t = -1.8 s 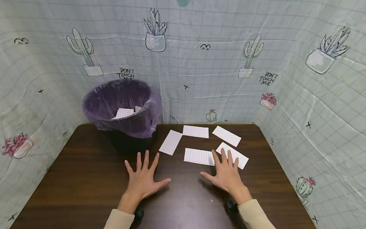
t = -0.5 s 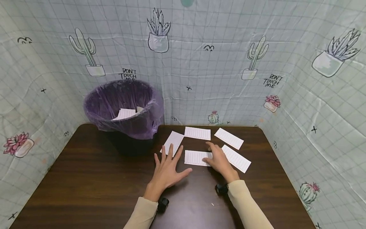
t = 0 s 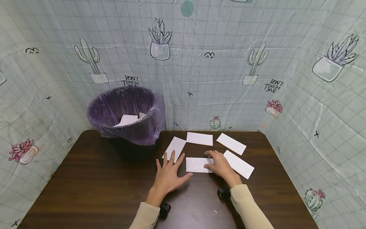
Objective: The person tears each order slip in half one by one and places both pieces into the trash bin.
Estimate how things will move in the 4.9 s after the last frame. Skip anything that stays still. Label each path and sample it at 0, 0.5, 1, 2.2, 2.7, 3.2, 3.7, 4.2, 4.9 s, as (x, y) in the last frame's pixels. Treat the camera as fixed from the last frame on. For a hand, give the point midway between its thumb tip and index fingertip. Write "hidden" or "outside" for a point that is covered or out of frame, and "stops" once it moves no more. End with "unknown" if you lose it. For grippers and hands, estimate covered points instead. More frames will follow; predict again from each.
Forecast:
white lined order slip: (200, 165) (199, 168) (201, 168) (195, 172) (189, 175) (188, 177) (187, 177) (186, 179) (186, 176)
right hand: (206, 159) (205, 162) (206, 163) (200, 165) (193, 167) (190, 168) (189, 168) (188, 170) (190, 166)

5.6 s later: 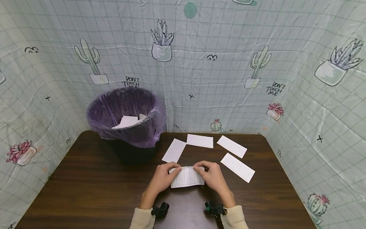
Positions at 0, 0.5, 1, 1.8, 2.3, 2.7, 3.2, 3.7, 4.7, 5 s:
left hand: (183, 168) (183, 167) (183, 167) (178, 166) (178, 166) (177, 166) stops

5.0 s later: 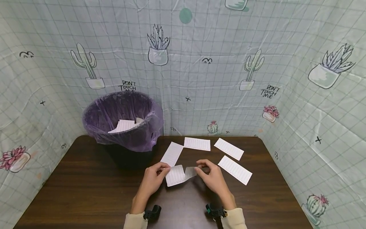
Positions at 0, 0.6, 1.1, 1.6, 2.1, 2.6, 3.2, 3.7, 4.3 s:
white lined order slip: (182, 175) (182, 172) (174, 171) (172, 171) (171, 170) (166, 169) (154, 165) (148, 158) (143, 152)
torn half of a lined order slip: hidden hidden (194, 169) (199, 167) (200, 166) (200, 166) (199, 158) (192, 152) (181, 141)
left hand: (172, 168) (170, 167) (168, 166) (168, 165) (167, 166) (163, 164) (151, 160) (147, 152) (142, 145)
right hand: (197, 165) (198, 167) (200, 166) (204, 163) (206, 162) (205, 162) (205, 155) (200, 149) (188, 137)

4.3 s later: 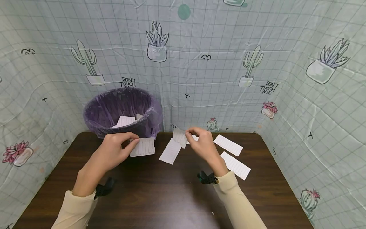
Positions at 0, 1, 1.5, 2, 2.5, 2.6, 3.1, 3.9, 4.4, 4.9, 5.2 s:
white lined order slip: (142, 147) (117, 124) (111, 120) (108, 115) (108, 111) (108, 110) (106, 110) (108, 112) (108, 112) hidden hidden
torn half of a lined order slip: (180, 137) (160, 123) (151, 113) (145, 109) (142, 103) (141, 103) (137, 99) (134, 101) (133, 104) hidden hidden
left hand: (142, 141) (113, 119) (107, 115) (105, 110) (105, 105) (104, 105) (103, 103) (104, 105) (106, 105) (112, 106) (121, 113)
right hand: (187, 133) (168, 119) (159, 109) (153, 104) (149, 98) (149, 98) (144, 94) (140, 95) (138, 97) (146, 96) (162, 100)

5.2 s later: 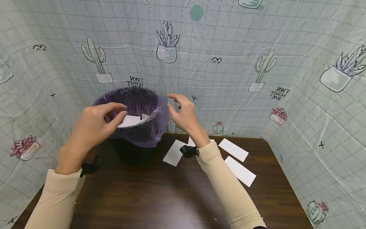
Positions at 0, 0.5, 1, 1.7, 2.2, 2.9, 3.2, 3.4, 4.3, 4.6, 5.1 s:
white lined order slip: (174, 153) (174, 153) (174, 153) (176, 153) (175, 160) (181, 178) (184, 185) (182, 188) (181, 187) (181, 187) (181, 184)
left hand: (128, 113) (146, 139) (167, 153) (171, 160) (171, 163) (178, 177) (178, 180) (177, 181) (176, 180) (176, 179) (178, 175)
right hand: (170, 101) (181, 127) (178, 138) (180, 141) (182, 151) (188, 167) (191, 167) (191, 170) (186, 181) (187, 178) (187, 176)

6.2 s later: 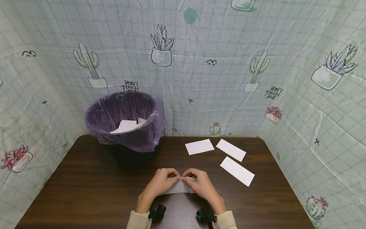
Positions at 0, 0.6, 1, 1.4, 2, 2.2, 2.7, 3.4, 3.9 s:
white lined order slip: (181, 186) (179, 187) (180, 184) (181, 182) (181, 182) (181, 182) (181, 181) (182, 180) (181, 177)
left hand: (182, 176) (180, 177) (178, 173) (174, 173) (173, 173) (173, 173) (172, 172) (171, 172) (169, 171)
right hand: (183, 177) (183, 178) (186, 174) (190, 172) (193, 172) stops

